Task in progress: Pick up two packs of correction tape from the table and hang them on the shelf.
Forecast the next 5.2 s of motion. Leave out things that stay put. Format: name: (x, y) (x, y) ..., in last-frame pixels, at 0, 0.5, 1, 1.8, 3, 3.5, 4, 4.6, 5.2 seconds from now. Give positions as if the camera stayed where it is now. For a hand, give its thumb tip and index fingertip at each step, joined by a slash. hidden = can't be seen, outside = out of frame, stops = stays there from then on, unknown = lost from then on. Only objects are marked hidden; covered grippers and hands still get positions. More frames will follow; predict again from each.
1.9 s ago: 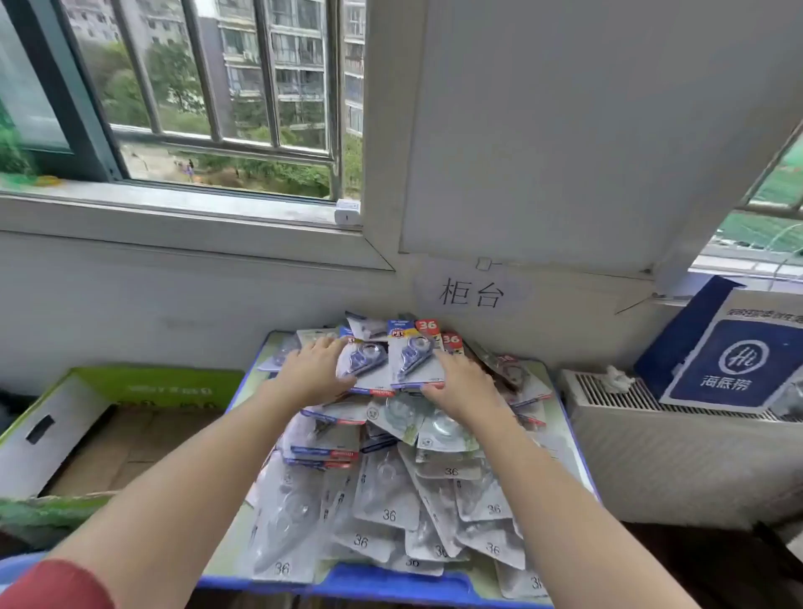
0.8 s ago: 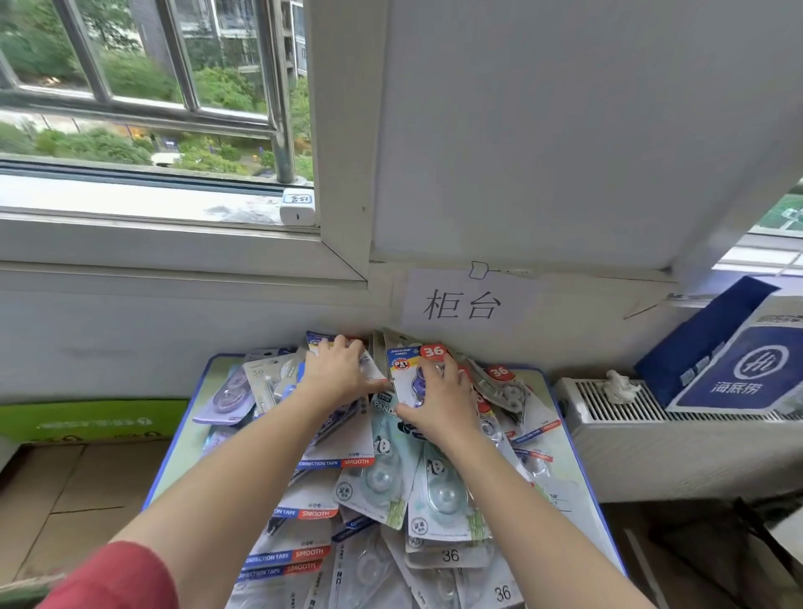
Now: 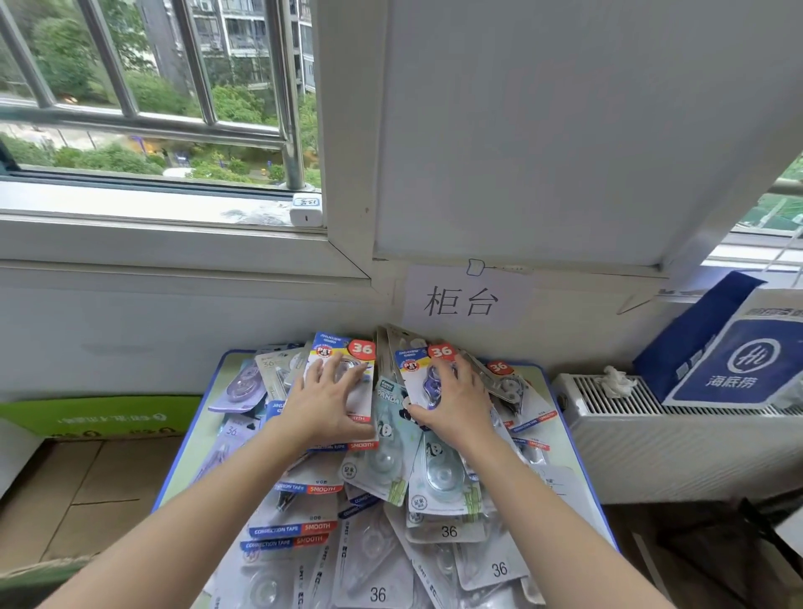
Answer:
blue correction tape pack marked 36: (340, 379) (341, 382) (451, 438) outside hidden hidden hidden hidden hidden
blue correction tape pack marked 36: (428, 380) (442, 391) (554, 493) outside hidden hidden hidden hidden hidden
left hand: (378, 424)/(363, 359) (371, 383)/(345, 348) (473, 454)/(444, 377) outside unknown
right hand: (408, 403)/(433, 353) (419, 419)/(452, 367) (516, 514)/(564, 456) outside unknown

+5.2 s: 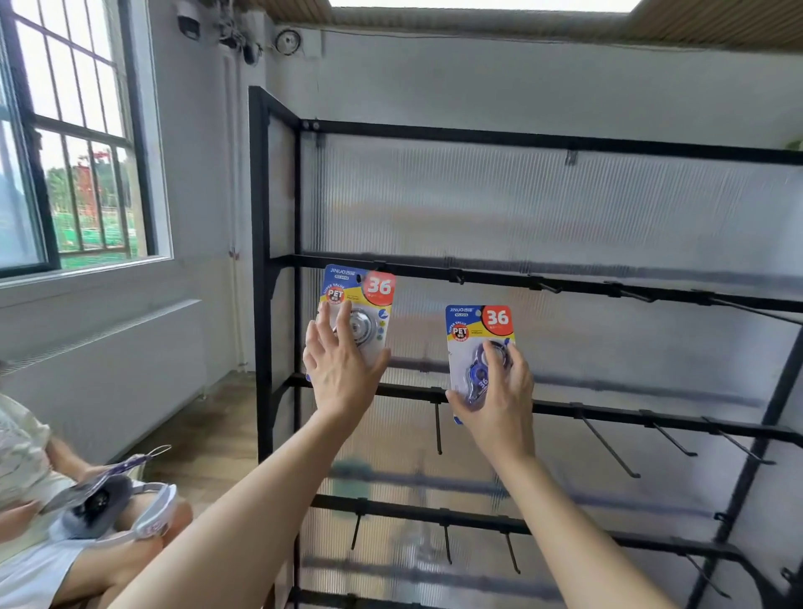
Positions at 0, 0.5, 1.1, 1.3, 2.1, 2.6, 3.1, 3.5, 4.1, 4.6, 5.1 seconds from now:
blue correction tape pack marked 36: (354, 324) (365, 305) (372, 288) (372, 288) (332, 271) (332, 271) (332, 271) hidden hidden hidden hidden
blue correction tape pack marked 36: (481, 362) (489, 352) (483, 343) (483, 337) (465, 317) (359, 320) (370, 312) (378, 302) (374, 305) (374, 305) hidden
left hand: (385, 344)/(342, 300) (393, 333)/(362, 286) (393, 324)/(365, 278) (396, 331)/(377, 286) (385, 345)/(367, 300) (350, 353)/(328, 307) (329, 352)/(312, 306) (339, 348)/(324, 302) (345, 368)/(333, 323) (373, 513)/(363, 452) outside
right hand: (447, 394)/(485, 349) (456, 380)/(495, 335) (452, 372)/(490, 326) (451, 365)/(489, 322) (433, 347)/(469, 304) (338, 359)/(368, 309) (339, 352)/(373, 307) (354, 327)/(380, 290) (377, 360)/(392, 315) (442, 546)/(455, 484) outside

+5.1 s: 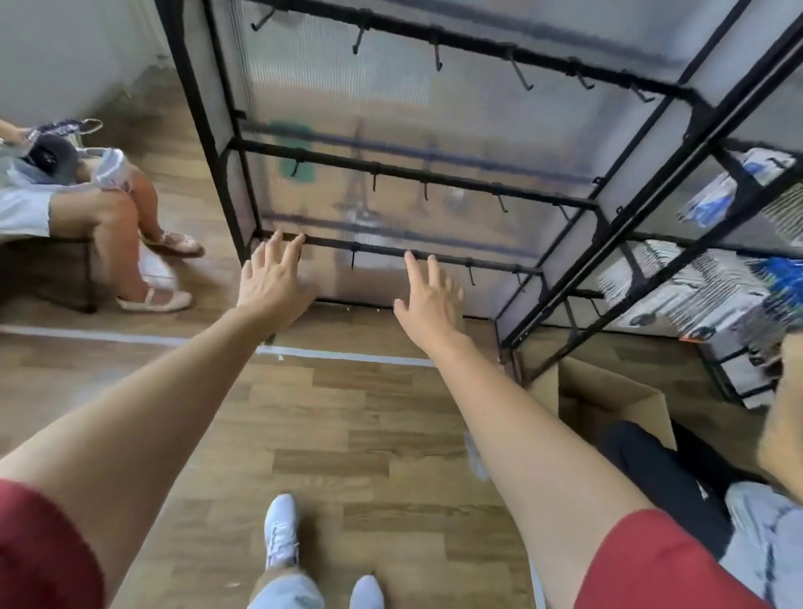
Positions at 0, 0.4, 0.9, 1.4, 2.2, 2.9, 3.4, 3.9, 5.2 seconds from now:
left hand: (314, 282)/(297, 231) (231, 415)/(204, 360) outside unknown
right hand: (399, 297)/(411, 251) (342, 415)/(350, 356) outside outside unknown

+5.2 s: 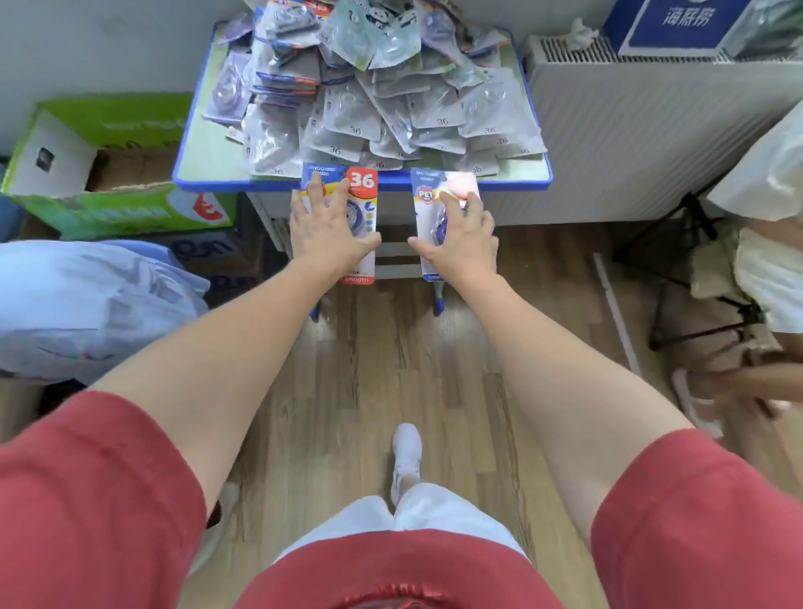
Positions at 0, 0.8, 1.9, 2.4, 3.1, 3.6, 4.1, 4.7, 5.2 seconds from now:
blue correction tape pack marked 36: (340, 224) (402, 514) outside outside hidden hidden hidden hidden hidden
blue correction tape pack marked 36: (444, 222) outside outside hidden hidden hidden hidden hidden hidden
left hand: (375, 231)/(341, 176) (448, 577)/(419, 495) outside unknown
right hand: (411, 237)/(446, 192) (486, 602)/(545, 546) outside unknown

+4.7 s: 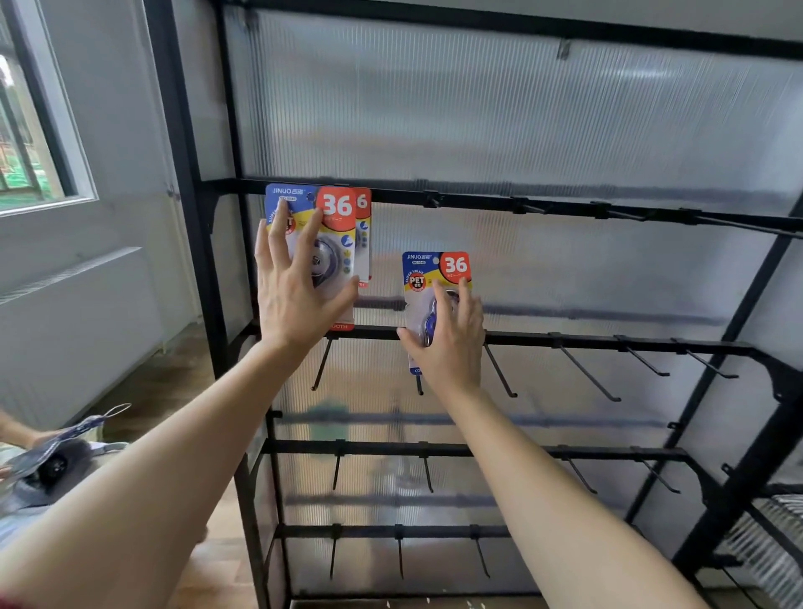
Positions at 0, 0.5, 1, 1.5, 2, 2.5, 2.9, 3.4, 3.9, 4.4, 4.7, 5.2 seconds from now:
blue correction tape pack marked 36: (311, 255) (319, 257) (338, 246) (346, 241) (336, 240) (336, 240) (336, 240) (336, 240) (336, 240) (336, 240) hidden hidden
blue correction tape pack marked 36: (437, 310) (429, 312) (431, 305) (435, 309) (414, 316) (327, 272) (315, 262) (317, 258) (338, 254) (345, 240) (338, 240) (338, 240)
left hand: (356, 274)/(315, 211) (357, 275)/(318, 208) (365, 256)/(334, 197) (360, 253)/(335, 198) (306, 302)/(287, 256) (304, 294)/(294, 242) (301, 288)/(289, 236) (298, 280)/(282, 234) (296, 267)/(281, 224) (304, 256)/(286, 213) (299, 272)/(282, 229) (302, 336)/(289, 288)
right hand: (397, 326)/(436, 281) (387, 330)/(427, 287) (390, 312)/(431, 279) (394, 317)/(436, 281) (366, 327)/(414, 284) (276, 285)/(330, 229) (271, 284)/(314, 226) (271, 278)/(314, 228) (299, 278)/(333, 233) (317, 259)/(339, 210) (321, 279)/(347, 229) (358, 385)/(383, 336)

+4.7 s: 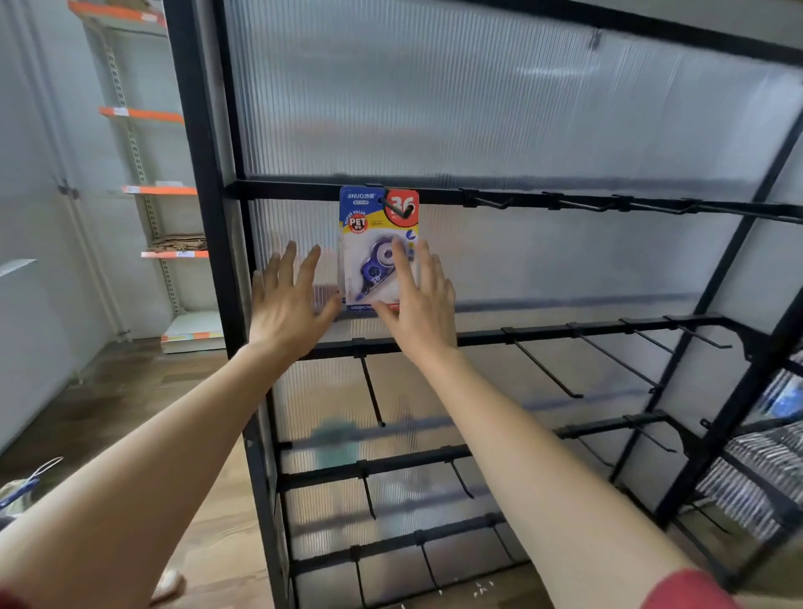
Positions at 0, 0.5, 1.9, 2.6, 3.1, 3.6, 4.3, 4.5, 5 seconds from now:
left hand: (339, 290)/(311, 241) (368, 368)/(342, 313) unknown
right hand: (370, 297)/(396, 237) (437, 415)/(455, 357) unknown

